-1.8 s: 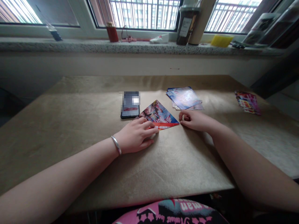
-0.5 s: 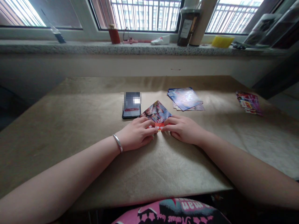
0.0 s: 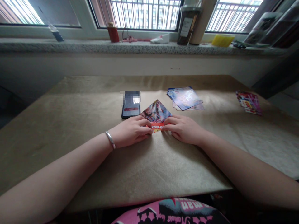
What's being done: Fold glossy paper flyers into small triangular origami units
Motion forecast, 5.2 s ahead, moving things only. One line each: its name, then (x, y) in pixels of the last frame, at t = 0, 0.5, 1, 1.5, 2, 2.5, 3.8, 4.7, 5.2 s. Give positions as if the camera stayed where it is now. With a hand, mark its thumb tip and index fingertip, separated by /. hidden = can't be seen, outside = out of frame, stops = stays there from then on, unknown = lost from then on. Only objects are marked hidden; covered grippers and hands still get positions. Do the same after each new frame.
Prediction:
folded colorful glossy flyer: (157, 116) (158, 117) (157, 117) (157, 116) (158, 117) (158, 117) (169, 131) (163, 116) (160, 118)
left hand: (148, 135)/(151, 134) (145, 133)/(148, 137) (141, 133)/(147, 139) (144, 135)/(149, 137) (144, 133)/(146, 139) (148, 134)/(148, 131) (149, 135)/(156, 134) (151, 137)/(159, 132) (150, 135)/(153, 131)
right hand: (172, 130)/(162, 130) (172, 131)/(163, 131) (170, 133)/(161, 132) (170, 131)/(161, 132) (177, 128)/(168, 131) (182, 123)/(177, 128) (174, 121)/(170, 119) (169, 123)/(171, 106) (169, 128)/(164, 116)

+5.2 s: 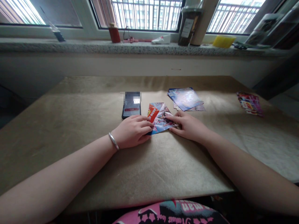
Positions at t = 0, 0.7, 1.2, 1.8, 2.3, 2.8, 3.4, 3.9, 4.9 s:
folded colorful glossy flyer: (161, 118) (163, 119) (166, 120) (169, 121) (170, 121) (170, 121) (169, 118) (167, 120) (166, 120)
left hand: (151, 136)/(153, 131) (151, 132)/(156, 129) (150, 135)/(158, 129) (151, 135)/(160, 127) (151, 136)/(160, 128) (151, 137)/(161, 129) (152, 137)/(162, 129) (150, 135)/(158, 132) (152, 134)/(160, 131)
right hand: (170, 129)/(165, 117) (173, 131)/(170, 134) (177, 126)/(178, 130) (176, 121)/(180, 124) (176, 121)/(179, 123) (178, 119)/(180, 121) (163, 126)/(164, 126) stops

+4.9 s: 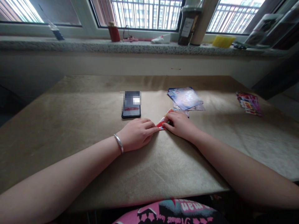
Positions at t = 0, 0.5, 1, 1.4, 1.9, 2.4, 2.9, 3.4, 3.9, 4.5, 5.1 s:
left hand: (152, 134)/(160, 131) (149, 134)/(156, 134) (147, 134)/(151, 136) (151, 134)/(160, 132) (151, 135)/(159, 132) (151, 134)/(159, 133) (152, 135)/(158, 132) (154, 135)/(161, 131) (151, 133)/(158, 134) (150, 135)/(157, 132) (153, 136)/(161, 132)
right hand: (163, 124)/(165, 125) (163, 124)/(166, 125) (164, 125)/(167, 125) (163, 125)/(166, 125) (163, 126)/(162, 127) (164, 130)/(161, 131) (164, 129)/(161, 132) (166, 129)/(162, 132) (167, 130)/(165, 131) (167, 130)/(164, 131) (170, 128)/(168, 131)

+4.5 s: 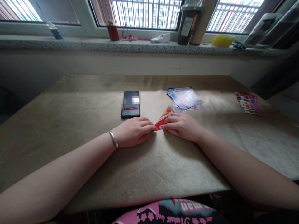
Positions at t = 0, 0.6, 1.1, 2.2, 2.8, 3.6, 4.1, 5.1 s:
left hand: (149, 134)/(156, 131) (152, 135)/(160, 131) (149, 131)/(155, 130) (151, 132)/(155, 130) (152, 133)/(158, 130) (152, 133)/(158, 130) (152, 133)/(159, 130) (154, 133)/(164, 127)
right hand: (166, 129)/(164, 131) (169, 127)/(167, 130) (168, 127)/(165, 129) (165, 129)/(163, 131) (169, 128)/(167, 131) (178, 128)/(174, 131) (182, 127)/(177, 130) (174, 124)/(169, 125)

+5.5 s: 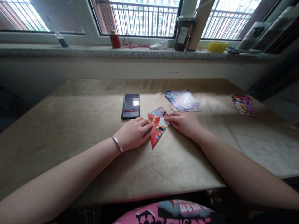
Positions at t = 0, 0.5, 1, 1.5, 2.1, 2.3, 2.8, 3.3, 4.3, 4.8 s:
folded colorful glossy flyer: (158, 124) (158, 128) (159, 131) (163, 136) (165, 138) (163, 137) (159, 133) (158, 133) (157, 127) (159, 127)
left hand: (152, 133)/(154, 129) (159, 145)/(154, 129) (158, 144)/(157, 127) (158, 146)/(155, 133) (162, 149)/(163, 123) (158, 145)/(159, 129) (151, 142)/(151, 131) (155, 144)/(152, 129) (162, 152)/(167, 141) (163, 153)/(166, 139)
right hand: (170, 121)/(165, 121) (162, 131)/(161, 119) (162, 125)/(166, 121) (174, 134)/(169, 131) (171, 147)/(162, 126) (168, 142)/(161, 124) (171, 140)/(162, 124) (176, 142)/(165, 130) (170, 134)/(169, 135) (171, 128)/(172, 128)

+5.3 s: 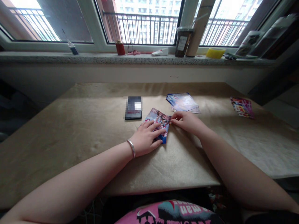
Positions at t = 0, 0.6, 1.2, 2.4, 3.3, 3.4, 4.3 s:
left hand: (162, 142)/(165, 131) (162, 142)/(165, 130) (162, 142)/(164, 128) (162, 142)/(162, 127) (160, 138)/(161, 115) (159, 136)/(162, 115) (157, 130)/(156, 107)
right hand: (171, 121)/(171, 122) (169, 121)/(170, 121) (169, 119)/(174, 122) (172, 129)/(177, 127) (171, 128)/(174, 127) (170, 126)/(171, 126) (166, 126)/(169, 126)

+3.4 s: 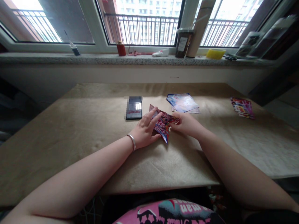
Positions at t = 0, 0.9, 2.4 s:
folded colorful glossy flyer: (163, 124) (160, 122) (162, 116)
left hand: (159, 135)/(162, 114) (157, 129)/(156, 106) (157, 123)/(159, 123)
right hand: (170, 125)/(171, 125) (166, 125)/(169, 125) (166, 122)/(165, 123)

